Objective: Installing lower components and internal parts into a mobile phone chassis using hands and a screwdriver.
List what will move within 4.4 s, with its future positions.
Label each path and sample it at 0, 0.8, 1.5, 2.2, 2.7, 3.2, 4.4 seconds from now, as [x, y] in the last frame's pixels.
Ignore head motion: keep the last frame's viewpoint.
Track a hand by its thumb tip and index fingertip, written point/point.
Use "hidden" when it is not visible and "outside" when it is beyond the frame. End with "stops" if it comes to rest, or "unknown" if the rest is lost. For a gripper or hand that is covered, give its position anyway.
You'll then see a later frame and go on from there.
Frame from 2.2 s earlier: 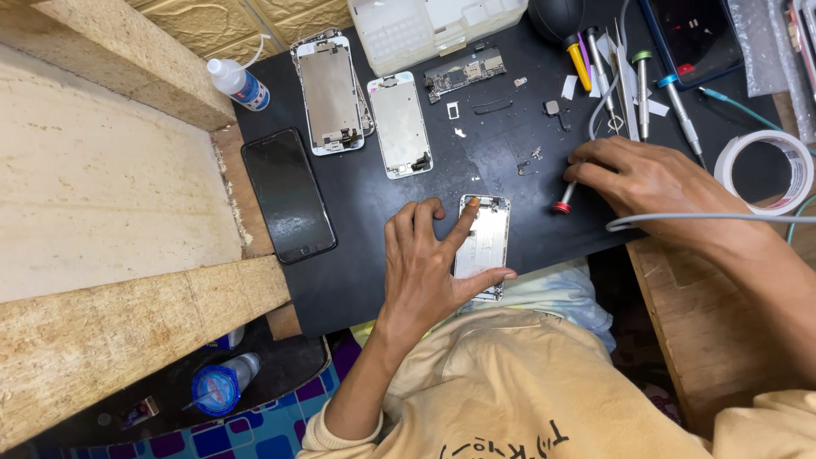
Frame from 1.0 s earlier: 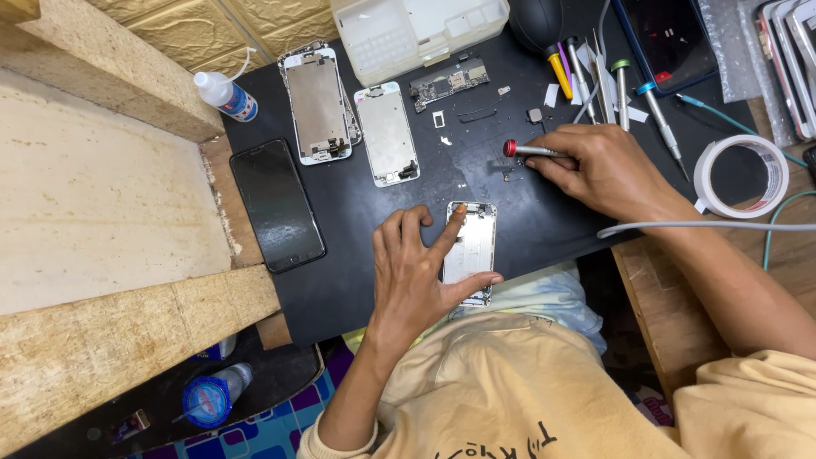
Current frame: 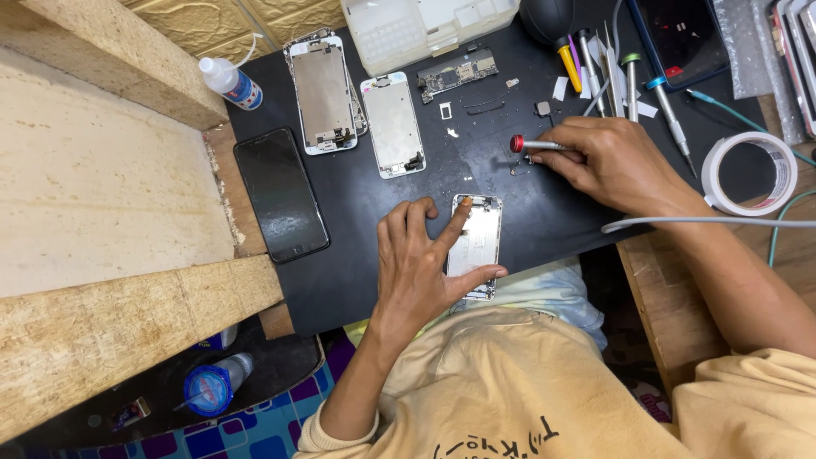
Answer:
red-capped screwdriver: [543, 145] [544, 168] [563, 136] [556, 138] [560, 99] [579, 93] [582, 111]
left hand: [503, 271]/[470, 201] [471, 241]/[470, 199] [453, 231]/[468, 197] stops
right hand: [538, 160]/[534, 148] [530, 185]/[530, 173] [554, 152]/[553, 145] [550, 150]/[543, 138] [566, 121]/[558, 98] [559, 121]/[584, 93] [594, 131]/[580, 94]

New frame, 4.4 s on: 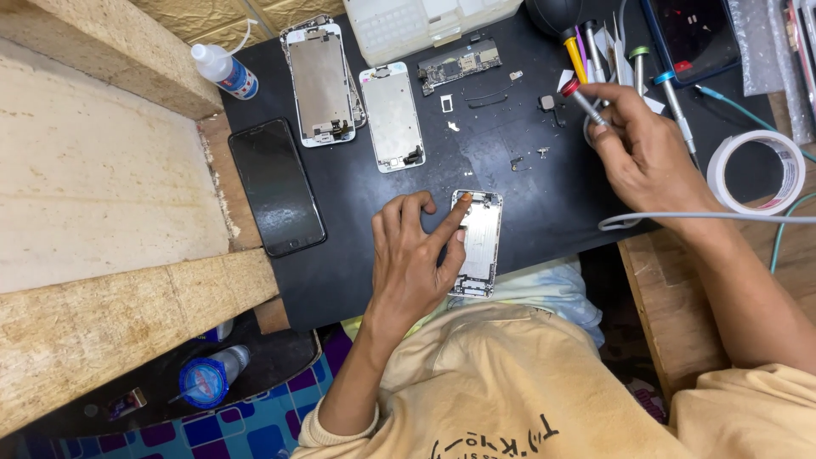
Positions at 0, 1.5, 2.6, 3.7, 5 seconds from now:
silver phone chassis: [476, 244] [476, 244] [478, 239] [485, 229] [481, 229]
red-capped screwdriver: [589, 108] [513, 183] [593, 134] [597, 113] [583, 117]
left hand: [457, 231]/[471, 194] [453, 231]/[468, 196] [512, 247]/[469, 198] [492, 250]/[501, 199] [484, 251]/[501, 202]
right hand: [601, 129]/[587, 91] [506, 202]/[495, 185] [569, 151]/[563, 138] [582, 130]/[577, 121] [572, 130]/[574, 124]

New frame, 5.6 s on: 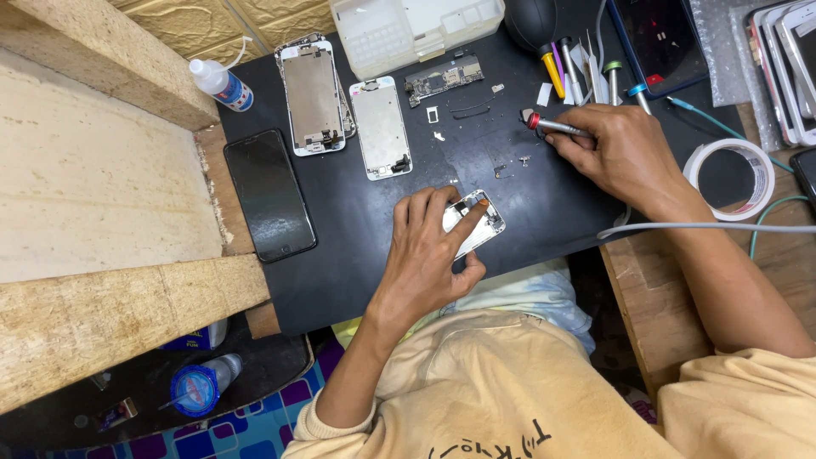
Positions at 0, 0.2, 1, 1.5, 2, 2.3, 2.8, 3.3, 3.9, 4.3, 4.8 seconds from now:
red-capped screwdriver: [560, 128] [560, 130] [564, 151] [550, 157] [576, 127] [547, 147] [530, 154] [526, 160] [524, 175] [538, 152] [542, 153]
left hand: [469, 252]/[483, 203] [469, 252]/[483, 204] [470, 253]/[484, 204] [469, 249]/[482, 200] [460, 215]/[466, 205] [461, 212]/[466, 206] [461, 214]/[466, 206] [474, 223]/[481, 211] [482, 221]/[484, 218] [469, 221]/[464, 208] [464, 230]/[454, 209]
right hand: [554, 137]/[557, 136] [555, 139]/[564, 144] [552, 158]/[547, 147] [540, 167]/[534, 153] [563, 139]/[560, 134] [540, 163]/[535, 151] [531, 168]/[527, 151] [534, 172]/[527, 158] [530, 184]/[525, 175] [548, 159]/[543, 150] [548, 161]/[543, 150]

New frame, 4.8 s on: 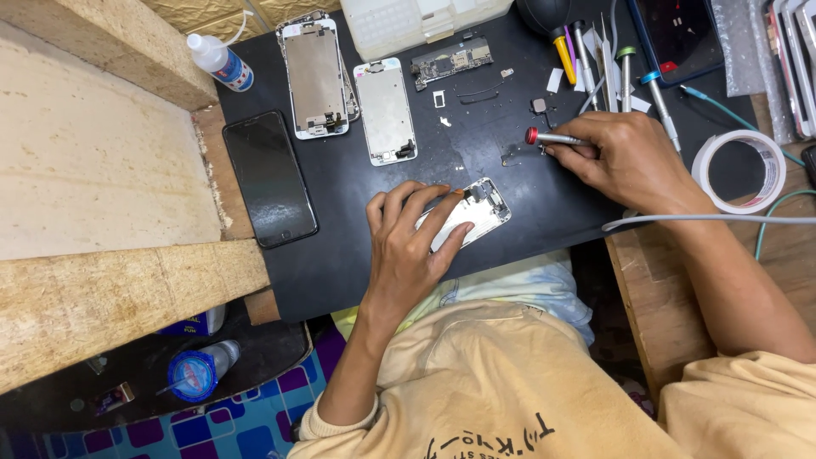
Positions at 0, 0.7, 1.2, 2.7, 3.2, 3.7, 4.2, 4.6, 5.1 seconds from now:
red-capped screwdriver: [557, 139] [523, 151] [527, 148] [633, 125] [616, 145] stops
small metal bracket: [505, 158] [505, 158] [505, 158] [505, 158] [505, 158] [505, 158] [505, 164] [511, 170] [433, 200]
left hand: [470, 219]/[460, 197] [466, 224]/[458, 194] [474, 242]/[444, 192] [448, 258]/[425, 217] [443, 258]/[427, 223] [424, 243]/[423, 205] [498, 290]/[407, 181] [486, 277]/[416, 186] [473, 287]/[406, 191]
right hand: [556, 150]/[552, 139] [523, 159]/[516, 153] [525, 159]/[518, 148] [635, 134]/[643, 119] [567, 185]/[568, 151] [504, 256]/[507, 224] [511, 163]/[512, 154] [518, 172]/[522, 168] [434, 198]/[446, 193]

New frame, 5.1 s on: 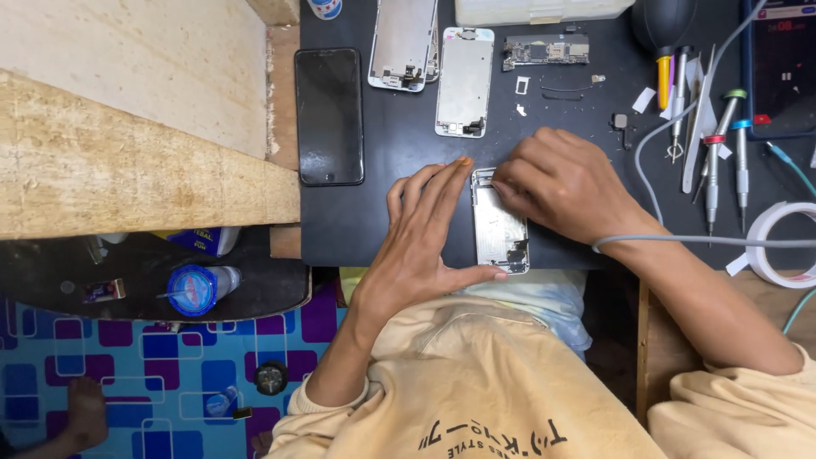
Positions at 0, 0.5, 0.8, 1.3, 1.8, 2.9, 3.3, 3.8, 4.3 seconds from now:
left hand: [507, 279]/[470, 164] [494, 244]/[469, 181] [490, 243]/[471, 183] [478, 224]/[469, 186] [482, 186]/[485, 181] [468, 180]/[472, 174] [466, 182]/[474, 173] [457, 189]/[482, 174] [456, 188]/[476, 172]

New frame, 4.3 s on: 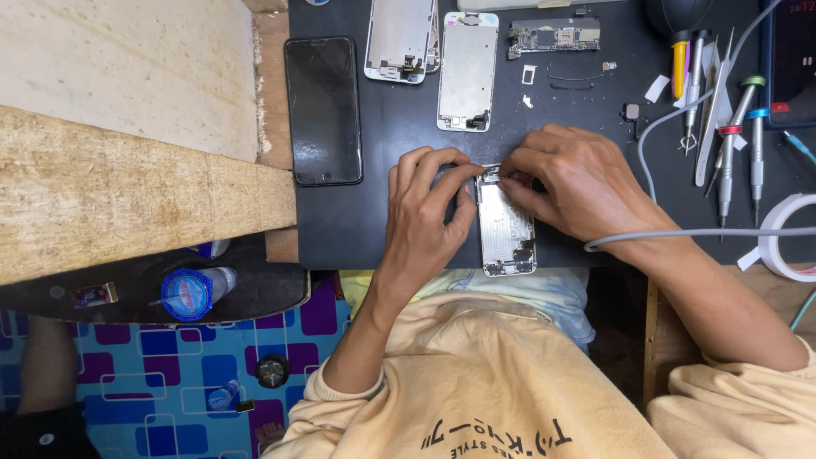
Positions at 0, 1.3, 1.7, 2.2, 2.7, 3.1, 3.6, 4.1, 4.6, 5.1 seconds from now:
left hand: [461, 189]/[481, 172] [465, 191]/[488, 173] [466, 190]/[487, 172] [465, 191]/[489, 173] [472, 195]/[485, 168] [470, 195]/[487, 168] [467, 196]/[487, 172] [475, 196]/[486, 172] [474, 197]/[482, 168] [491, 202]/[494, 171]
right hand: [506, 183]/[515, 181] [505, 186]/[516, 182] [505, 184]/[514, 180] [506, 185]/[511, 178] [520, 180]/[514, 171] [508, 184]/[500, 171] [522, 175]/[505, 168] [513, 181]/[501, 168] [511, 172]/[506, 175] [529, 150]/[523, 155]

